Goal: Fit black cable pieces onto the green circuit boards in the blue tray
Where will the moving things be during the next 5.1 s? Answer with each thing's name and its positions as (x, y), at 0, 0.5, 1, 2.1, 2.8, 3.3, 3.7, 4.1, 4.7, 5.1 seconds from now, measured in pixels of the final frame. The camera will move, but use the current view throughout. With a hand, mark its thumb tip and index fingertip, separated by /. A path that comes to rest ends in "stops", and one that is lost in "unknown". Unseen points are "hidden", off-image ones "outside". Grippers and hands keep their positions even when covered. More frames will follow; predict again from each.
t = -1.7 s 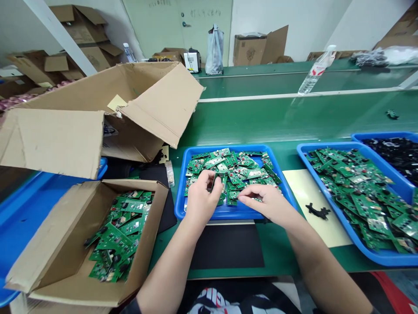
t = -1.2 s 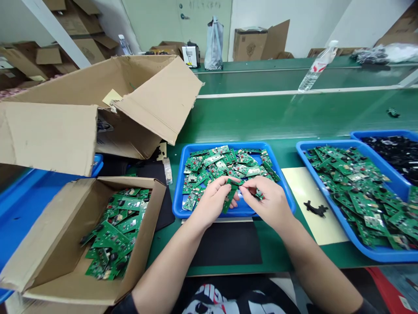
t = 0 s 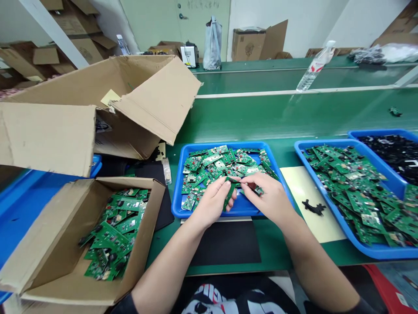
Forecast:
small green circuit board: (229, 194) (238, 192) (236, 188) (231, 180) (237, 187) (240, 193) (238, 190) (243, 191) (244, 206) (242, 203)
black ribbon cable piece: (244, 185) (244, 186) (242, 183) (252, 180) (266, 212) (266, 212) (248, 194) (250, 190) (251, 189) (250, 187)
left hand: (234, 182)/(242, 180) (240, 188)/(239, 205) (239, 187)/(244, 197) (233, 185)/(234, 170) (235, 188)/(241, 179) (245, 201)/(245, 185) (248, 201)/(240, 183) (249, 203)/(248, 185) (248, 205)/(257, 202) (246, 200)/(257, 201)
right hand: (244, 184)/(240, 187) (245, 180)/(240, 182) (260, 180)/(254, 170) (246, 191)/(237, 191) (242, 194)/(234, 181) (245, 196)/(243, 188) (245, 194)/(246, 196) (252, 187)/(247, 191) (259, 188)/(247, 187) (256, 186)/(247, 188)

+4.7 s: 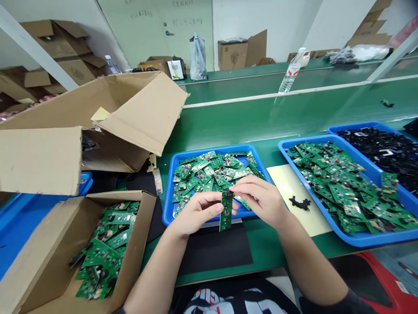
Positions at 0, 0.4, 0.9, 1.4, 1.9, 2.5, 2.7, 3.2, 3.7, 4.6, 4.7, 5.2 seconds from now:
small green circuit board: (226, 210) (224, 207) (224, 190) (225, 193) (224, 206) (220, 209) (220, 209) (217, 192) (218, 190) (230, 196) (229, 196) (228, 199)
black ribbon cable piece: (231, 193) (232, 191) (228, 187) (229, 189) (230, 190) (230, 192) (229, 192) (237, 200) (246, 208) (233, 197) hidden hidden
left hand: (227, 209)/(239, 205) (227, 204)/(239, 205) (226, 195)/(225, 179) (228, 199)/(228, 183) (225, 205)/(235, 202) (224, 206)/(232, 211) (224, 206)/(231, 211) (220, 198)/(227, 189) (215, 195)/(224, 187) (228, 205)/(233, 192) (228, 205)/(233, 190) (228, 201)/(237, 187)
right hand: (238, 191)/(227, 192) (237, 190)/(229, 192) (234, 187)/(229, 191) (232, 186)/(230, 190) (239, 187)/(230, 189) (241, 190)/(228, 193) (240, 191)/(225, 194) (275, 161)/(265, 159) (228, 197)/(219, 185) (234, 204)/(222, 181) (233, 202)/(221, 180) (232, 200)/(218, 180)

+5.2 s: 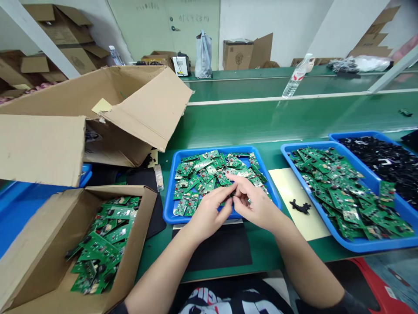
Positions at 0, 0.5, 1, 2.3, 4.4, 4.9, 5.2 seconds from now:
small green circuit board: (232, 199) hidden hidden (220, 193) hidden hidden (223, 172)
left hand: (232, 201)/(242, 187) (233, 203)/(242, 194) (231, 204)/(240, 204) (212, 183)/(217, 180) unknown
right hand: (236, 200)/(223, 179) (237, 203)/(222, 183) (237, 203)/(220, 188) (225, 208)/(233, 213) (241, 177)/(243, 171) unknown

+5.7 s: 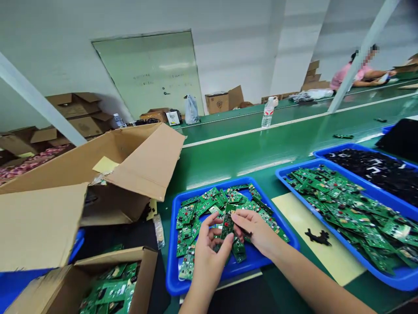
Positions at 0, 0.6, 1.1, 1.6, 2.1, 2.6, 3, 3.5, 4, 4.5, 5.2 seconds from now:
small green circuit board: (228, 222) (231, 226) (224, 231) (228, 238) (226, 238) (224, 234) (226, 236) (221, 248) (222, 247) (224, 245) (224, 244)
black ribbon cable piece: (245, 232) (251, 232) (242, 236) (231, 231) (230, 226) (226, 222) (228, 221) (230, 221) stops
left hand: (230, 232)/(219, 216) (219, 233)/(228, 228) (217, 222)/(223, 219) (228, 226)/(228, 228) (232, 230)/(229, 240) (226, 227)/(224, 233) (229, 227)/(227, 224) (223, 234)/(228, 221) (227, 232)/(222, 213) (232, 234)/(229, 215) (229, 226)/(232, 218)
right hand: (231, 214)/(237, 229) (233, 216)/(230, 221) (229, 223)/(225, 225) (238, 229)/(226, 220) (239, 226)/(224, 212) (235, 220)/(228, 217) (230, 223)/(229, 228) (232, 226)/(236, 231) (237, 230)/(240, 238) stops

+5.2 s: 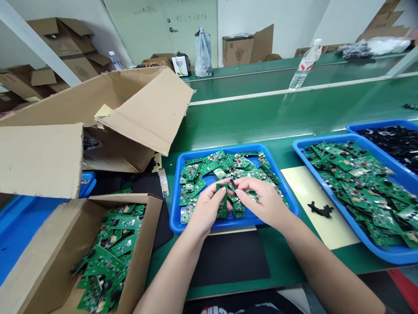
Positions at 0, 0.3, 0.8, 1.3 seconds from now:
black ribbon cable piece: (233, 185) (244, 199) stops
left hand: (230, 187)/(233, 180) (227, 191)/(236, 185) (229, 194)/(236, 187) (230, 193)/(237, 189)

